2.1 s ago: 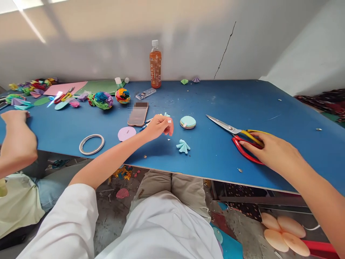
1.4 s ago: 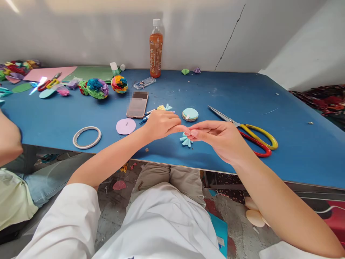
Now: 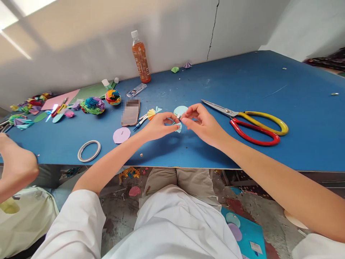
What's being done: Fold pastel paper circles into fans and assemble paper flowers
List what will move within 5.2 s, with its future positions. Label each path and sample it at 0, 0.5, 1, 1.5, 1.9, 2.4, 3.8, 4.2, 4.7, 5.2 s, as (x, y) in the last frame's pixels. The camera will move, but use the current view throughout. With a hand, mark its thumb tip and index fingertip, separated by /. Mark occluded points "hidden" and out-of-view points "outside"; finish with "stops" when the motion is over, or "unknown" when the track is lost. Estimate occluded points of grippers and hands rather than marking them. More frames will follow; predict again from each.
left hand: (179, 126)/(178, 125) (181, 121)/(177, 119) (178, 117)/(177, 125) (178, 120)/(177, 122) (175, 122)/(179, 122) (178, 124)/(179, 125) (179, 126)/(182, 127) (179, 127)/(182, 127) (178, 124)/(180, 123) (179, 123)/(180, 123)
right hand: (180, 119)/(186, 115) (183, 111)/(189, 110) (178, 122)/(188, 113) (182, 123)/(188, 116) (181, 124)/(189, 115) (181, 120)/(184, 119) (183, 121)/(184, 122) (182, 120)/(185, 120) (182, 119)/(181, 120) (182, 120)/(182, 122)

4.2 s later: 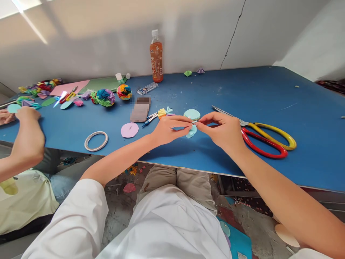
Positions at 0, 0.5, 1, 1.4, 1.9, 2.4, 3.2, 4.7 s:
mint pleated paper fan: (190, 134) (190, 134) (190, 134) (190, 134) (190, 134) (190, 134) (190, 134) (185, 139)
small folded mint paper piece: (194, 128) (193, 125) (193, 126) (192, 126) (191, 127) (192, 128) (192, 123) (192, 143)
left hand: (191, 129)/(193, 129) (192, 125)/(193, 125) (193, 125)/(193, 125) (190, 124)/(192, 125) (190, 123)/(191, 126) (191, 125)/(191, 125) (191, 123)/(192, 123) (177, 137)/(182, 139)
right hand: (195, 122)/(197, 123) (195, 122)/(194, 123) (196, 123)/(194, 124) (196, 124)/(193, 127) (196, 125)/(192, 128) (195, 125)/(194, 127) (194, 125)/(194, 122) (190, 139)/(190, 139)

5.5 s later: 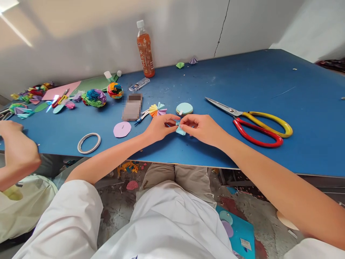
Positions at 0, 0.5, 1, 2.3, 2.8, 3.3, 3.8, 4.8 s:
mint pleated paper fan: (180, 128) (180, 130) (181, 130) (179, 125) (178, 130) (178, 129) (178, 123) (178, 118)
left hand: (179, 127)/(181, 120) (181, 129)/(185, 120) (183, 130)/(187, 123) (182, 122)/(181, 124) (179, 126)/(181, 128) (179, 125)/(182, 126) (180, 119)/(181, 121) (180, 112)/(179, 114)
right hand: (181, 127)/(181, 129) (181, 127)/(181, 129) (182, 125)/(180, 126) (181, 121)/(184, 124) (186, 117)/(185, 115) (185, 110)/(186, 113) (187, 103)/(186, 104) (185, 114)/(183, 118)

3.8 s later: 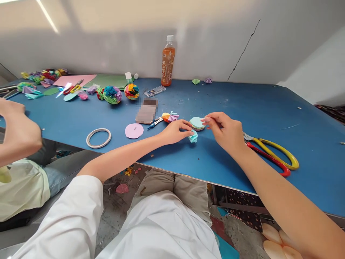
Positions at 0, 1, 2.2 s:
left hand: (193, 133)/(194, 135) (197, 126)/(195, 128) (202, 138)/(199, 138)
right hand: (205, 120)/(203, 120) (202, 130)/(198, 132) (203, 127)/(205, 128)

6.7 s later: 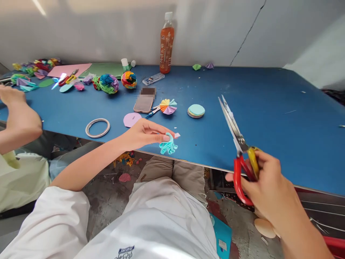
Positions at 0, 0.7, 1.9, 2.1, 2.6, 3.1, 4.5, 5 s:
large scissors with red and yellow handles: (243, 149) (239, 135) stops
mint pleated paper fan: (168, 145) (190, 127) (184, 110) (184, 112) (186, 112) (186, 112) (183, 111) (182, 111)
left hand: (172, 140)/(174, 137) (193, 122)/(193, 122) (185, 108)/(184, 109) (188, 110)/(186, 110) (188, 111)/(186, 112) (185, 114)/(185, 114) (184, 108)/(183, 110) (184, 109)/(183, 110)
right hand: (224, 163)/(248, 151) (212, 118)/(210, 119) (185, 108)/(186, 111) (186, 108)/(185, 111) (186, 106)/(188, 111) (192, 110)/(190, 111) (185, 109)/(184, 112) (186, 109)/(184, 112)

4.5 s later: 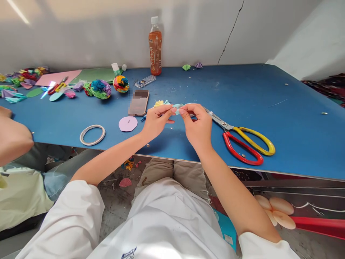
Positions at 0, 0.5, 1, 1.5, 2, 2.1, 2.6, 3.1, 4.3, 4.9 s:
mint pleated paper fan: (177, 110) (177, 110) (178, 113) (179, 114) (178, 116) (179, 116) (180, 117) (180, 118) (179, 118) (177, 117)
left hand: (178, 108)/(177, 109) (178, 108)/(177, 109) (180, 111)/(178, 113) (180, 109)/(178, 113) (177, 114)/(176, 115) (178, 115)/(177, 116) (178, 115)/(173, 121) (177, 116)/(175, 119) (176, 115)/(175, 117) (171, 112)/(171, 115)
right hand: (179, 108)/(178, 111) (179, 108)/(178, 111) (177, 110)/(182, 103) (181, 112)/(180, 115) (180, 112)/(179, 118) (180, 112)/(179, 118) (182, 113)/(179, 121) (181, 113)/(179, 120) (181, 113)/(176, 119) (179, 114)/(176, 119)

